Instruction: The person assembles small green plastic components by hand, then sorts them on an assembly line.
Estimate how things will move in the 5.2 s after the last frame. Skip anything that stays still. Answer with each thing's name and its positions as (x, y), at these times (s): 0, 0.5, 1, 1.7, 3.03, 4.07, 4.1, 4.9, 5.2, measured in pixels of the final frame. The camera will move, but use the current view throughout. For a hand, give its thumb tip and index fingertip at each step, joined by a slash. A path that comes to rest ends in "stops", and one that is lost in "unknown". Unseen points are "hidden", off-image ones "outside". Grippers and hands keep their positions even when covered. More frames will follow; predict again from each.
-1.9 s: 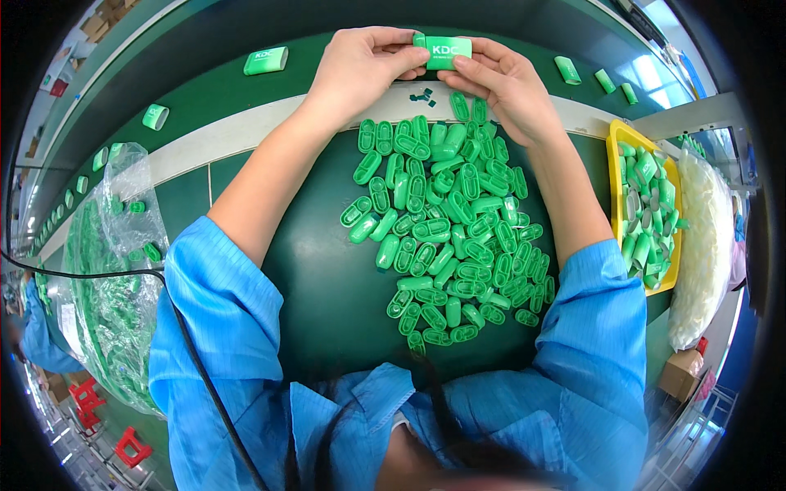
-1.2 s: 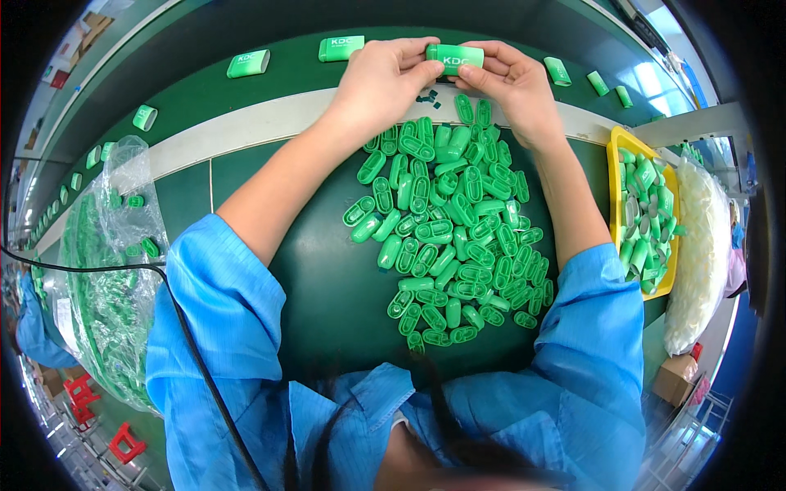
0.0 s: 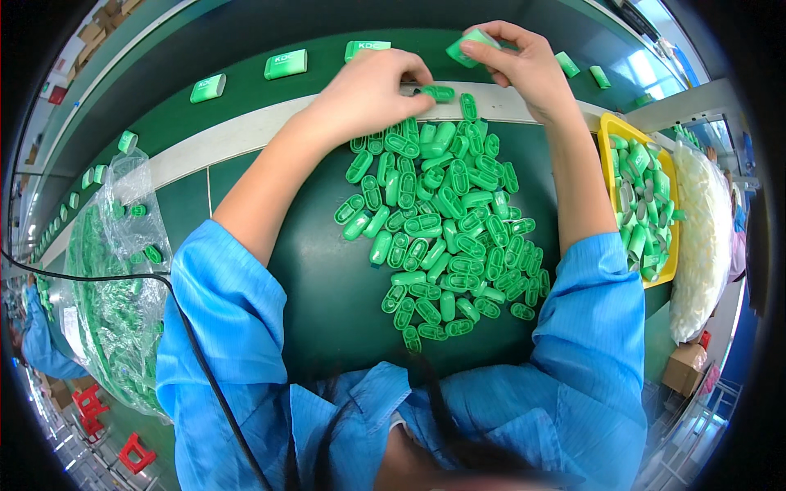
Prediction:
green KDC plastic shell: (472, 47) (439, 56) (438, 57) (430, 54) hidden (322, 70) stops
green KDC plastic shell: (566, 64) (566, 64) (566, 64) (566, 64) (446, 61) (436, 61) (436, 59) (384, 47) (384, 47)
green KDC plastic shell: (599, 76) (599, 76) (599, 76) (599, 76) (599, 76) (599, 76) (599, 76) (507, 43) (448, 64)
green oval plastic cap: (437, 93) (411, 51) (415, 50) (409, 51) hidden hidden hidden hidden hidden
green oval plastic cap: (468, 107) (468, 107) (468, 107) (468, 107) (416, 57) (418, 56) (416, 54) hidden hidden
green oval plastic cap: hidden hidden hidden hidden hidden hidden hidden (405, 134) (402, 68)
left hand: (428, 106)/(426, 89) (413, 57)/(412, 44) (417, 64)/(414, 44) (421, 61)/(415, 48) (421, 72)/(414, 56) (416, 71)/(417, 41) (415, 67)/(416, 37) (398, 145)/(409, 124) (411, 83)/(417, 61)
right hand: (468, 48)/(468, 39) (447, 57)/(440, 46) (447, 65)/(445, 42) (443, 58)/(441, 41) (449, 69)/(443, 52) (439, 72)/(441, 49) (440, 69)/(441, 48) (502, 44)/(511, 22) (451, 66)/(447, 56)

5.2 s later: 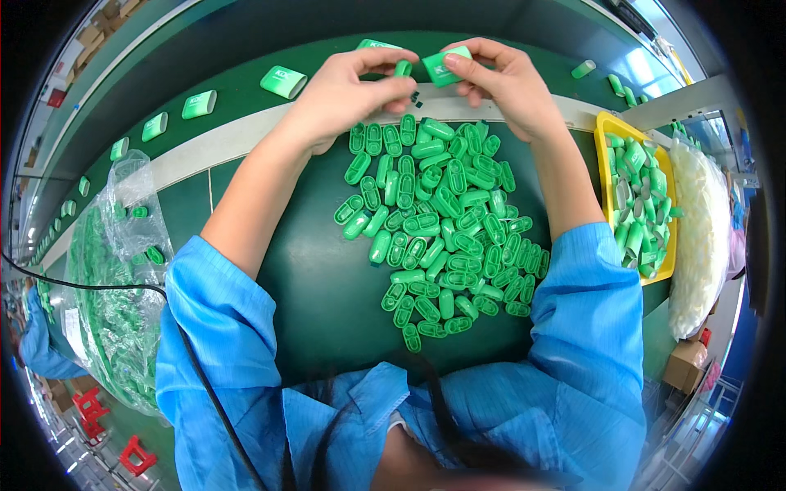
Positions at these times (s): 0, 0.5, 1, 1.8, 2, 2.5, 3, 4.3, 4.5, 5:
green KDC plastic shell: (447, 66) (432, 71) (427, 71) (431, 71) (428, 74) (417, 68) (422, 68) (335, 60) stops
green KDC plastic shell: (583, 69) (583, 69) (583, 69) (583, 69) (583, 69) (583, 69) (583, 69) (458, 67) (437, 76) (427, 76)
left hand: (411, 84)/(417, 63) (405, 74)/(410, 49) (407, 76)/(405, 55) (409, 81)/(411, 54) (412, 83)/(411, 59) (408, 95)/(403, 56) (413, 100)/(403, 54) (411, 79)/(405, 65) (419, 80)/(410, 68) (418, 97)/(405, 64)
right hand: (450, 68)/(446, 58) (440, 74)/(432, 60) (432, 79)/(431, 60) (442, 79)/(437, 56) (441, 80)/(434, 59) (432, 82)/(442, 53) (429, 72)/(429, 55) (465, 72)/(453, 58) (442, 84)/(437, 65) (439, 91)/(436, 67)

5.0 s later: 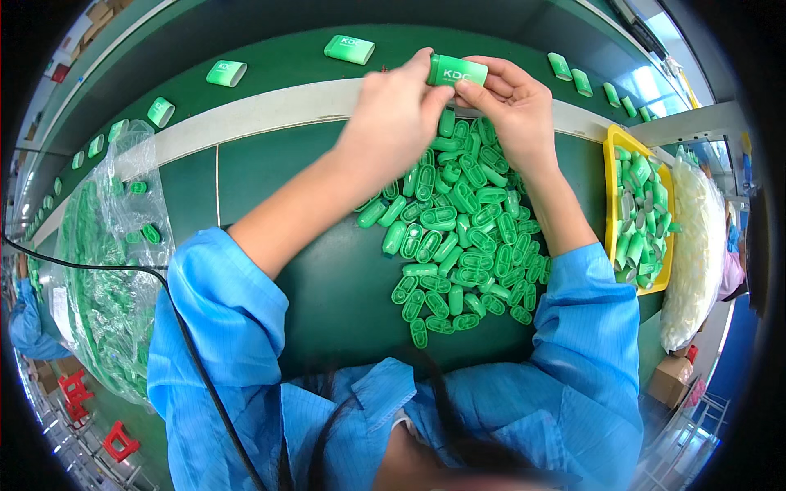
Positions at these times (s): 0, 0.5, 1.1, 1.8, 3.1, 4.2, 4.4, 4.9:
green KDC plastic shell: (458, 71) (464, 48) (332, 38) stops
green KDC plastic shell: (559, 66) (559, 66) (538, 59) (476, 71) (458, 71) (419, 45) (407, 40) (407, 40)
green KDC plastic shell: (582, 82) (582, 82) (582, 82) (582, 82) (582, 82) (517, 72) (518, 69) (475, 68)
green oval plastic cap: (432, 69) (435, 42) hidden hidden hidden hidden hidden hidden
green oval plastic cap: hidden hidden (436, 117) (434, 64) (424, 71) hidden hidden hidden
left hand: (442, 92)/(431, 58) (437, 52)/(431, 45) (424, 123)/(436, 105) (434, 76)/(436, 48) (429, 87)/(425, 65) (388, 42)/(402, 32) (406, 53)/(416, 41) (400, 76)/(392, 69)
right hand: (463, 88)/(461, 64) (471, 61)/(476, 43) (528, 57)/(537, 38) (464, 81)/(458, 60) (452, 93)/(451, 68) (500, 67)/(499, 61) (497, 69)/(498, 63) (451, 73)/(448, 63)

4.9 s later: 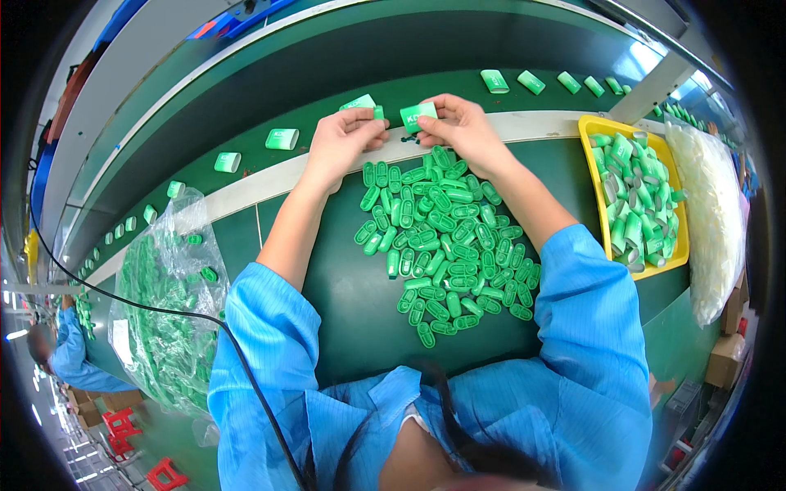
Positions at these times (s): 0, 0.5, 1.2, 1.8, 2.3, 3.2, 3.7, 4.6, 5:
green KDC plastic shell: (419, 117) (415, 114) (398, 122) (380, 105) (219, 173) stops
green KDC plastic shell: (494, 81) (494, 81) (494, 81) (446, 84) (419, 114) (400, 127) (386, 120) (260, 151) (260, 151)
green KDC plastic shell: (531, 82) (531, 82) (531, 82) (531, 82) (531, 82) (531, 82) (531, 82) (425, 91) (418, 107)
green oval plastic cap: (378, 114) (389, 111) (395, 117) hidden hidden hidden hidden hidden hidden
green oval plastic cap: hidden hidden hidden hidden (389, 142) (399, 119) (390, 110) hidden hidden
green oval plastic cap: hidden hidden hidden hidden hidden (394, 167) (394, 167) (394, 167) (398, 129)
left hand: (383, 130)/(378, 124) (388, 116)/(388, 104) (394, 132)/(389, 110) (369, 102)/(367, 95) (390, 150)/(384, 130) (400, 128)/(395, 114) (391, 116)/(388, 102) (372, 132)/(368, 102) (393, 142)/(389, 128)
right hand: (421, 117)/(420, 109) (422, 122)/(420, 109) (418, 126)/(420, 111) (443, 71)/(447, 57) (430, 114)/(427, 102) (421, 127)/(421, 111) (410, 118)/(411, 103) (418, 99)/(420, 73) (422, 110)/(423, 111)

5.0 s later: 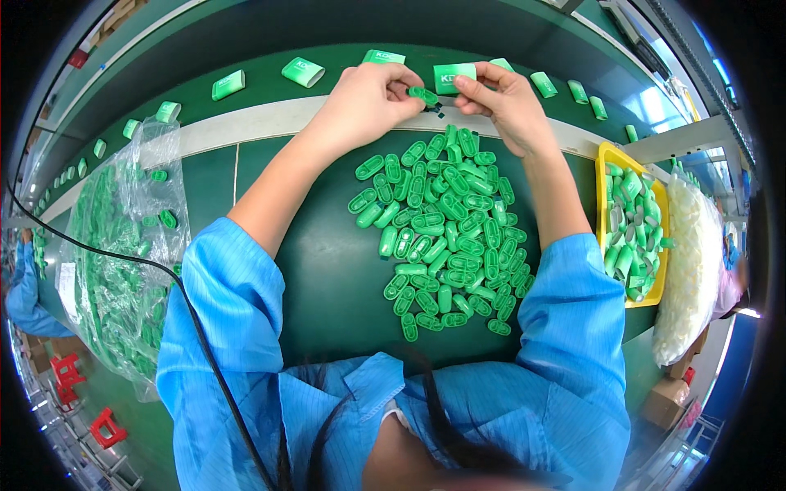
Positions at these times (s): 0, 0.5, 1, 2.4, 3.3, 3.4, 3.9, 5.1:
green KDC plastic shell: (454, 79) (443, 88) (435, 85) (226, 90) stops
green KDC plastic shell: (501, 66) (501, 66) (501, 66) (460, 86) (446, 89) (446, 88) (407, 63) (297, 65)
green KDC plastic shell: (543, 85) (543, 85) (543, 85) (543, 85) (543, 85) (543, 85) (446, 59) (435, 90)
green oval plastic cap: (422, 96) (418, 76) (417, 80) hidden hidden hidden hidden hidden
left hand: (414, 107)/(411, 93) (417, 83)/(417, 73) (425, 95)/(421, 73) (417, 81)/(418, 74) (423, 93)/(421, 71) (425, 95)/(423, 72) (388, 58)/(387, 44) (413, 92)/(412, 73)
right hand: (456, 84)/(453, 84) (447, 92)/(445, 82) (443, 94)/(442, 75) (451, 96)/(449, 79) (447, 103)/(446, 77) (447, 103)/(446, 77) (435, 60)/(446, 33) (443, 96)/(444, 78)

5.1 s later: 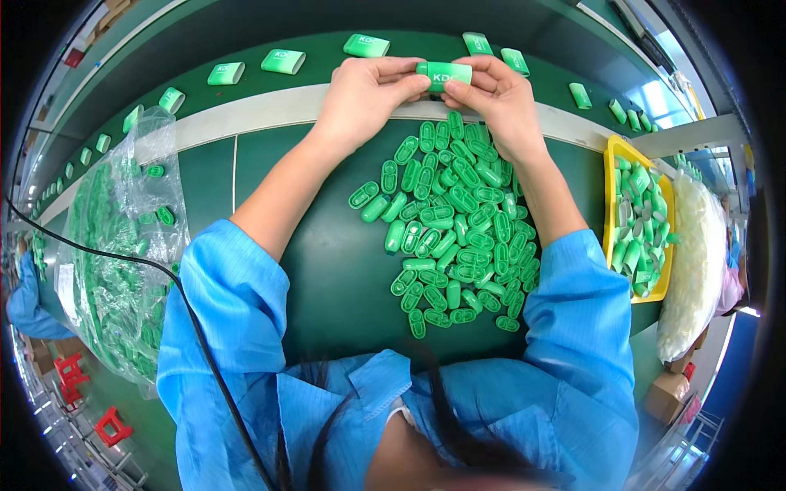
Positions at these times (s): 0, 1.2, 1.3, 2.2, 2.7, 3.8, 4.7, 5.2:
green KDC plastic shell: (447, 77) (422, 51) (402, 37) (366, 42) stops
green KDC plastic shell: (478, 44) (478, 44) (478, 44) (648, 189) hidden hidden hidden hidden
green KDC plastic shell: (580, 96) (580, 96) (580, 96) (580, 96) (580, 96) (487, 57) (474, 57) (468, 61)
green oval plastic cap: (421, 71) (403, 51) hidden hidden hidden hidden hidden hidden
pile of green oval caps: (452, 225) (452, 225) (452, 225) (470, 220) (457, 200) stops
left hand: (420, 81)/(418, 62) (404, 64)/(401, 49) (386, 41)/(381, 34) (471, 164)/(464, 97) (406, 90)/(439, 86) (431, 57)/(435, 48) (439, 67)/(437, 47) (436, 65)/(432, 49)
right hand: (451, 85)/(452, 67) (430, 60)/(440, 38) (432, 52)/(446, 7) (639, 191)/(659, 173) (408, 304)/(396, 271) (478, 60)/(470, 52) (463, 69)/(464, 54) (457, 70)/(455, 57)

